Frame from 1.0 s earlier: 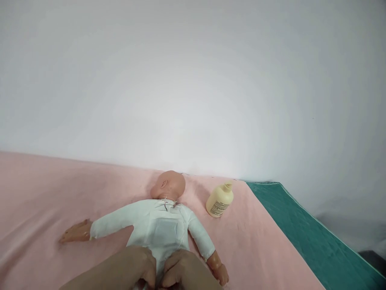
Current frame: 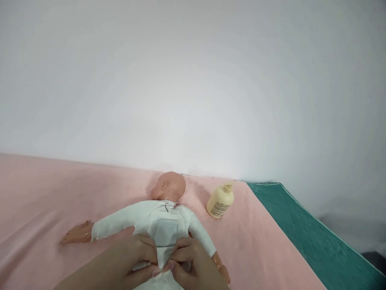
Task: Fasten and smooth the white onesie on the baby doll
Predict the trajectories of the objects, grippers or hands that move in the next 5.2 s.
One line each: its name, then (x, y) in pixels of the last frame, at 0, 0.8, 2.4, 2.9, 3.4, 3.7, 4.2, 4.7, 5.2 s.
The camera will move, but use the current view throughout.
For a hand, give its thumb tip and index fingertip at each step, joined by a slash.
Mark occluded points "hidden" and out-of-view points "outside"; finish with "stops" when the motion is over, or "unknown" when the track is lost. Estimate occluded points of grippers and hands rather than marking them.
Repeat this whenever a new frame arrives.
right hand: (174, 265)/(162, 273) (175, 249)/(167, 260) (177, 239)/(173, 247) (177, 239)/(172, 246) (178, 237)/(174, 244) (181, 233)/(175, 222) (176, 235)/(171, 223) (175, 232)/(172, 219) (174, 234)/(172, 217)

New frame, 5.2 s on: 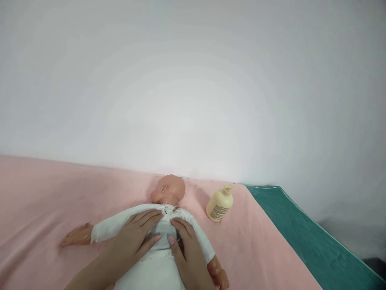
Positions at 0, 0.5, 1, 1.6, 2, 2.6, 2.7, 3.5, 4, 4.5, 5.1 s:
left hand: (158, 234)/(164, 215) (158, 233)/(164, 215) (158, 233)/(165, 215) (158, 233)/(164, 213) outside outside (151, 276)/(157, 287) (159, 256)/(159, 270) (159, 254)/(159, 266) (158, 254)/(160, 263) (161, 250)/(160, 263)

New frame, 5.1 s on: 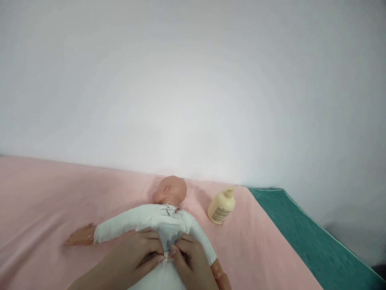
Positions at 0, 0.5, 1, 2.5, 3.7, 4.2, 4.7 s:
left hand: (163, 252)/(162, 265) (163, 254)/(161, 265) (163, 244)/(164, 253) (161, 239)/(169, 215) stops
right hand: (171, 245)/(171, 262) (172, 245)/(171, 262) (180, 236)/(176, 249) (172, 240)/(173, 221) unknown

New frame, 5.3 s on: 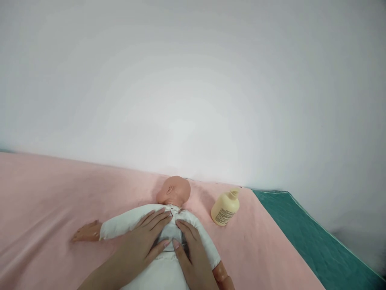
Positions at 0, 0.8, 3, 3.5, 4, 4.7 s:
right hand: (177, 240)/(177, 222) (177, 241)/(177, 222) (166, 273)/(169, 289) (172, 252)/(169, 270) (176, 245)/(172, 260) (178, 241)/(176, 224)

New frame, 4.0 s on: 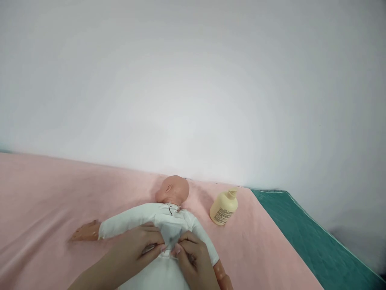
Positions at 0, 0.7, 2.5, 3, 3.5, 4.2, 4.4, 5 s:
right hand: (175, 244)/(170, 259) (177, 240)/(174, 224) (170, 270)/(170, 282) (159, 277)/outside (163, 262)/(164, 282) (166, 254)/(171, 275) (168, 252)/(173, 271) (170, 249)/(169, 267)

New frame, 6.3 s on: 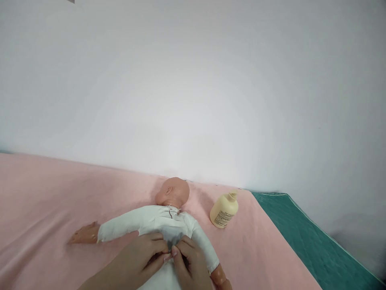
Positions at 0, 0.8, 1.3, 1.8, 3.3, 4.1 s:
left hand: (168, 252)/(168, 266) (166, 250)/(168, 264) (168, 251)/(166, 265) (166, 252)/(166, 265) (166, 246)/(176, 225) (166, 246)/(175, 224)
right hand: (173, 245)/(176, 262) (173, 246)/(174, 262) (173, 245)/(176, 263) (173, 246)/(175, 263) (172, 246)/(172, 227) (172, 246)/(172, 226)

